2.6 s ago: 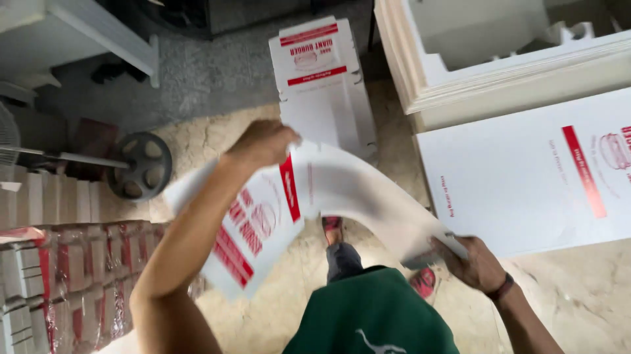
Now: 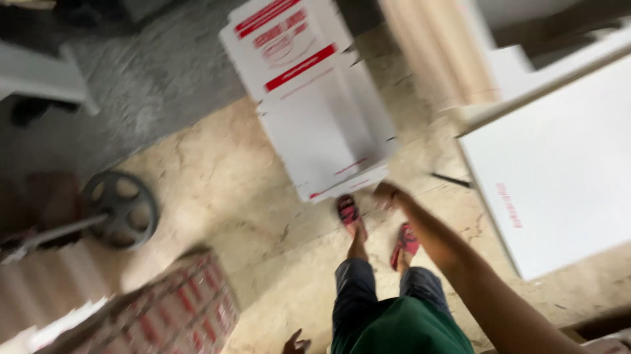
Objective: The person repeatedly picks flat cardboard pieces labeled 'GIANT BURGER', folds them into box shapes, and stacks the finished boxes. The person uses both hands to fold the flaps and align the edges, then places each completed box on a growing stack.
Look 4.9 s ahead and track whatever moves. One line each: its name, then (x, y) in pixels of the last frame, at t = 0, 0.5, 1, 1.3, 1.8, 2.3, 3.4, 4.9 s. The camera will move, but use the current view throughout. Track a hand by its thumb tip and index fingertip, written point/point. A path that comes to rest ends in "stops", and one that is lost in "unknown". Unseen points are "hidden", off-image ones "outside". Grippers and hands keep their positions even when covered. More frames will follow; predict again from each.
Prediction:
bunch of GIANT BURGER printed cardboard sheets: (577, 162) (577, 162) (577, 162) (610, 139) (601, 142) (601, 144) (586, 145) (612, 143)
left hand: (312, 337)/(302, 325) (427, 249)/(416, 225) (545, 255)/(502, 230) (565, 257)/(515, 237) (551, 255)/(511, 242) (531, 245)/(492, 249) (529, 243)/(504, 241) outside
right hand: (374, 197)/(374, 200) outside outside outside outside outside outside outside

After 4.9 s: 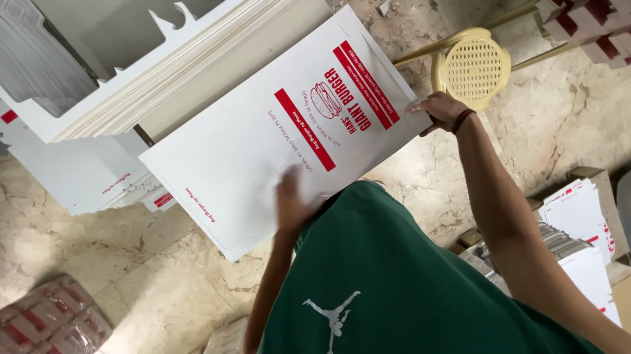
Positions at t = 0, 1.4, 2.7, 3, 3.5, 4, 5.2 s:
bunch of GIANT BURGER printed cardboard sheets: (284, 141) (297, 139) (295, 151) (297, 147) (290, 151) (293, 164) (290, 157)
left hand: (327, 192)/(298, 166) (248, 244)/(274, 240) (402, 124)/(356, 104) (394, 123)/(350, 98) (368, 110)/(339, 77) (337, 80)/(327, 51) (317, 180)/(335, 157)
right hand: (410, 104)/(423, 95) (397, 121)/(399, 117) (413, 135)/(417, 159) (408, 145)/(414, 156) (418, 138)/(408, 141) (365, 63)/(379, 81) (442, 123)/(442, 129)

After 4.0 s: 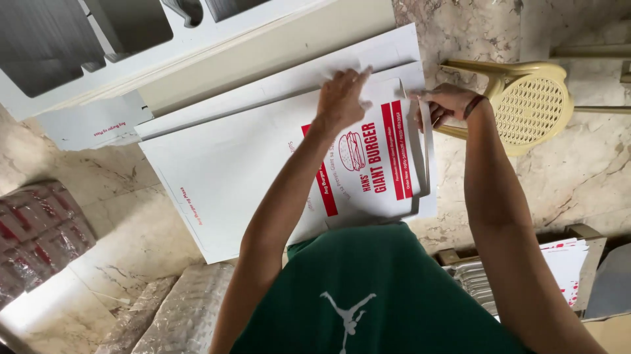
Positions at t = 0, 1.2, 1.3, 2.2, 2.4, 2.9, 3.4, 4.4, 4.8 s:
bunch of GIANT BURGER printed cardboard sheets: (294, 172) (291, 169) (292, 169) (295, 165) (293, 159) (297, 161) (292, 160) (294, 193) (268, 208)
left hand: (369, 103)/(369, 66) (313, 202)/(339, 185) (302, 222)/(331, 202) (310, 230)/(335, 220) (304, 220)/(334, 219) (304, 223)/(335, 209) (314, 228)/(342, 197) (212, 267)/(213, 257) (195, 253)/(197, 236)
right hand: (407, 96)/(415, 120) (463, 186)/(461, 185) (440, 208)/(432, 205) (318, 219)/(310, 226) (314, 221)/(311, 230) (318, 218)/(318, 220) (315, 223)/(311, 239) (261, 251)/(261, 254) (198, 257)/(199, 272)

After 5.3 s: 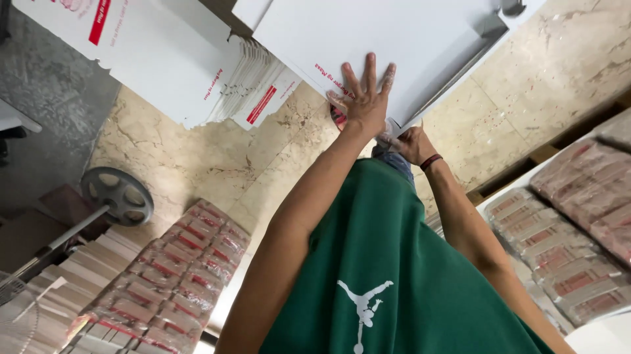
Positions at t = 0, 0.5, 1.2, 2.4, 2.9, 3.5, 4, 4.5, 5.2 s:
bunch of GIANT BURGER printed cardboard sheets: (409, 25) (411, 16) outside outside outside outside outside outside outside
left hand: (367, 117)/(391, 65) (375, 119)/(392, 61) (355, 100)/(390, 57) (342, 77)/(353, 1) outside (441, 7)/outside outside (358, 63)/(331, 46) (317, 46)/(267, 58)
right hand: (382, 138)/(411, 147) (381, 136)/(398, 152) (379, 122)/(378, 144) (377, 140)/(388, 155) (442, 88)/(430, 85) outside outside outside outside

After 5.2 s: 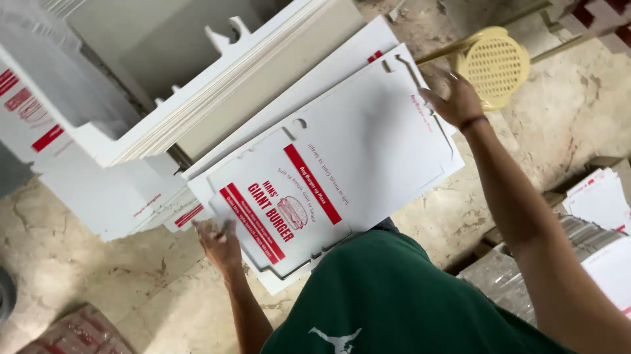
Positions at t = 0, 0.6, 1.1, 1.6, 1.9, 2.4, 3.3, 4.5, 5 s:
bunch of GIANT BURGER printed cardboard sheets: (330, 172) (332, 157) (339, 158) (343, 155) (340, 159) (342, 157) (356, 157) (336, 158) (335, 159)
left hand: (235, 220)/(193, 220) (416, 160)/(402, 133) (427, 147)/(426, 120) (440, 145)/(434, 121) (433, 150)/(433, 124) (440, 144)/(443, 110) (427, 150)/(439, 114) (369, 204)/(369, 165) (359, 202)/(370, 165)
right hand: (420, 95)/(432, 75) (443, 135)/(458, 140) (446, 133)/(456, 136) (450, 139)/(451, 154) (438, 144)/(447, 144) (452, 135)/(450, 142) (451, 137)/(452, 155) (376, 205)/(373, 216) (374, 207)/(371, 219)

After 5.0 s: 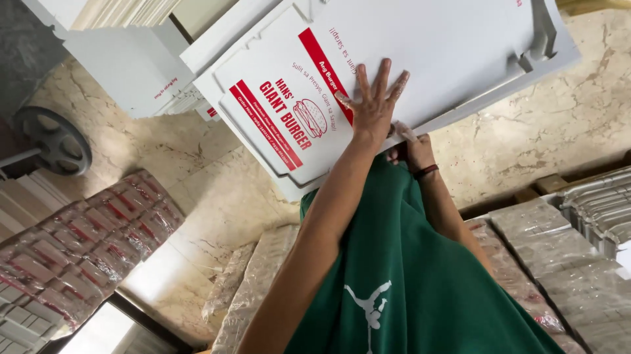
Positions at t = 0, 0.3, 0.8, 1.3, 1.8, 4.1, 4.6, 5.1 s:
left hand: (382, 119)/(406, 73) (369, 111)/(406, 69) (278, 144)/(239, 141) (274, 162)/(271, 161) (280, 167)/(271, 168) outside outside outside
right hand: (397, 128)/(390, 142) (402, 131)/(395, 155) (406, 128)/(400, 141) outside outside outside outside outside

